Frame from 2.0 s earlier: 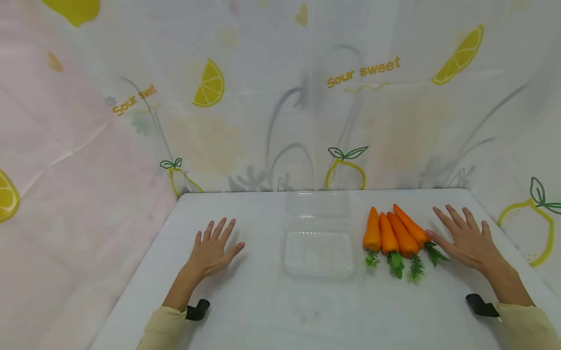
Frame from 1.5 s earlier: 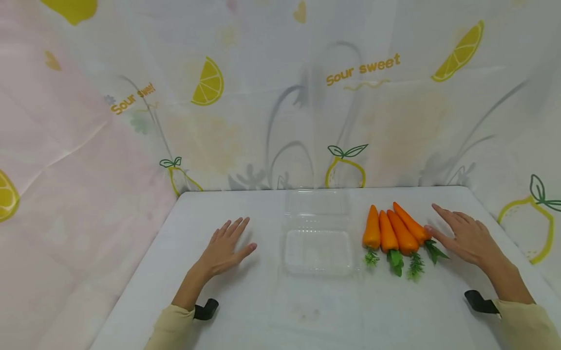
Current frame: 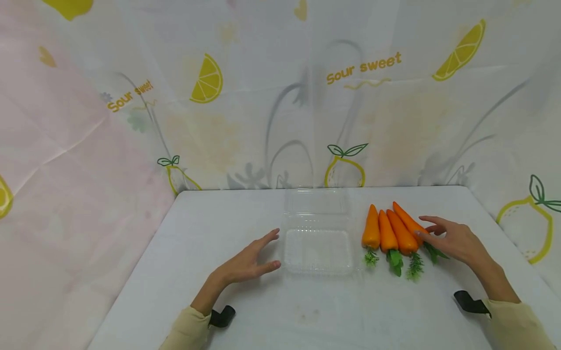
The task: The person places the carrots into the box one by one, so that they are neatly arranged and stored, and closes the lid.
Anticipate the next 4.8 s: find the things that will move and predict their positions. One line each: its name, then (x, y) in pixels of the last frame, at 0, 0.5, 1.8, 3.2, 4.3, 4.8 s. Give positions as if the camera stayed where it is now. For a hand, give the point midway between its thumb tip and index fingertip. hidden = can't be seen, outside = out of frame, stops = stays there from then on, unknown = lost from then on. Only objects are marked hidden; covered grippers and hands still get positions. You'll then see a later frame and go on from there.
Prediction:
orange toy carrot: (411, 224) (413, 224) (430, 222) (441, 233) (434, 232) (434, 232)
right hand: (415, 227) (416, 229) (438, 229) (451, 226) (437, 225) (433, 227)

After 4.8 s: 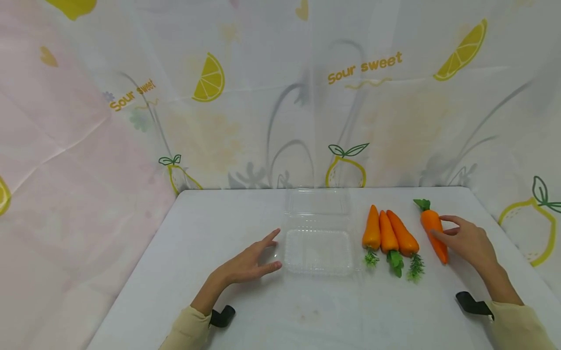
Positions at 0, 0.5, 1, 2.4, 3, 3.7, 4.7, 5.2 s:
orange toy carrot: (435, 233) (433, 233) (425, 226) (374, 224) (352, 228) (331, 234) (313, 251) (314, 257)
right hand: (434, 228) (433, 227) (422, 220) (371, 220) (345, 224) (324, 230) (309, 252) (308, 258)

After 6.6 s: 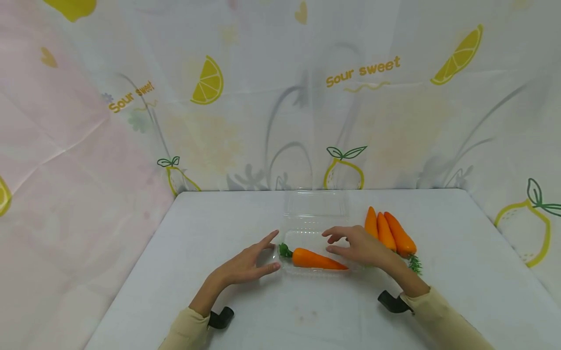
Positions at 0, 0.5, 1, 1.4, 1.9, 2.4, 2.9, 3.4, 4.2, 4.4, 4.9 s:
orange toy carrot: (401, 236) (401, 236) (401, 236) (401, 236) (401, 236) (401, 236) (401, 236) (399, 235) (408, 233) (410, 233) (417, 232)
right hand: (320, 245) (334, 233) (350, 230) (360, 231) (373, 230) (383, 230) (392, 234) (396, 238) (410, 239) (414, 240) (425, 238)

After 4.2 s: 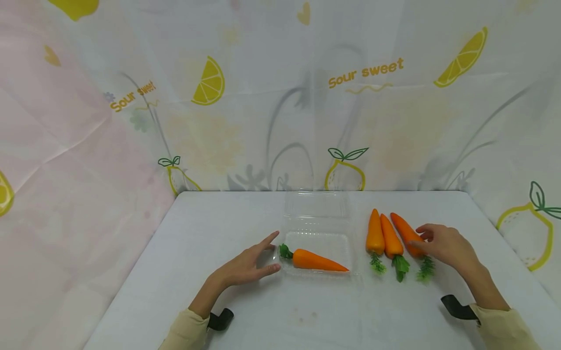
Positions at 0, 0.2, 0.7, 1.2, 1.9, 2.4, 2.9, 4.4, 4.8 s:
orange toy carrot: (409, 235) (412, 235) (419, 235) (422, 231) (425, 237) (432, 245) (434, 245) (421, 243) (418, 238)
right hand: (411, 242) (415, 242) (426, 240) (435, 240) (436, 240) (439, 241) (440, 240) (421, 232) (414, 227)

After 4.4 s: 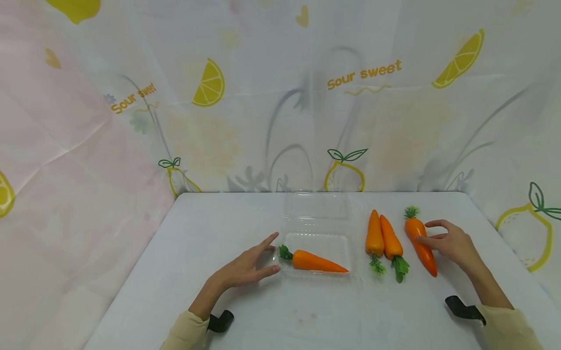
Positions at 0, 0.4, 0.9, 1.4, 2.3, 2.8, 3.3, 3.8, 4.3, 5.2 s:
orange toy carrot: (421, 244) (417, 239) (399, 232) (378, 228) (344, 232) (329, 237) (323, 244) (320, 250) stops
right hand: (420, 232) (414, 228) (397, 219) (373, 218) (338, 225) (322, 230) (313, 241) (310, 247) (308, 252) (323, 241)

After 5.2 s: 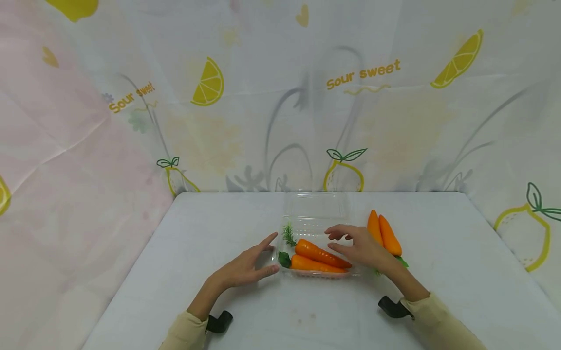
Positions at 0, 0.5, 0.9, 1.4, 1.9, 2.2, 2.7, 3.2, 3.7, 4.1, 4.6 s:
orange toy carrot: (390, 238) (390, 238) (390, 238) (390, 238) (390, 238) (383, 238) (386, 238) (390, 239) (393, 240) (398, 239) (406, 237)
right hand: (323, 241) (341, 236) (353, 236) (369, 234) (378, 236) (381, 238) (385, 241) (390, 243) (391, 241) (394, 242) (402, 242)

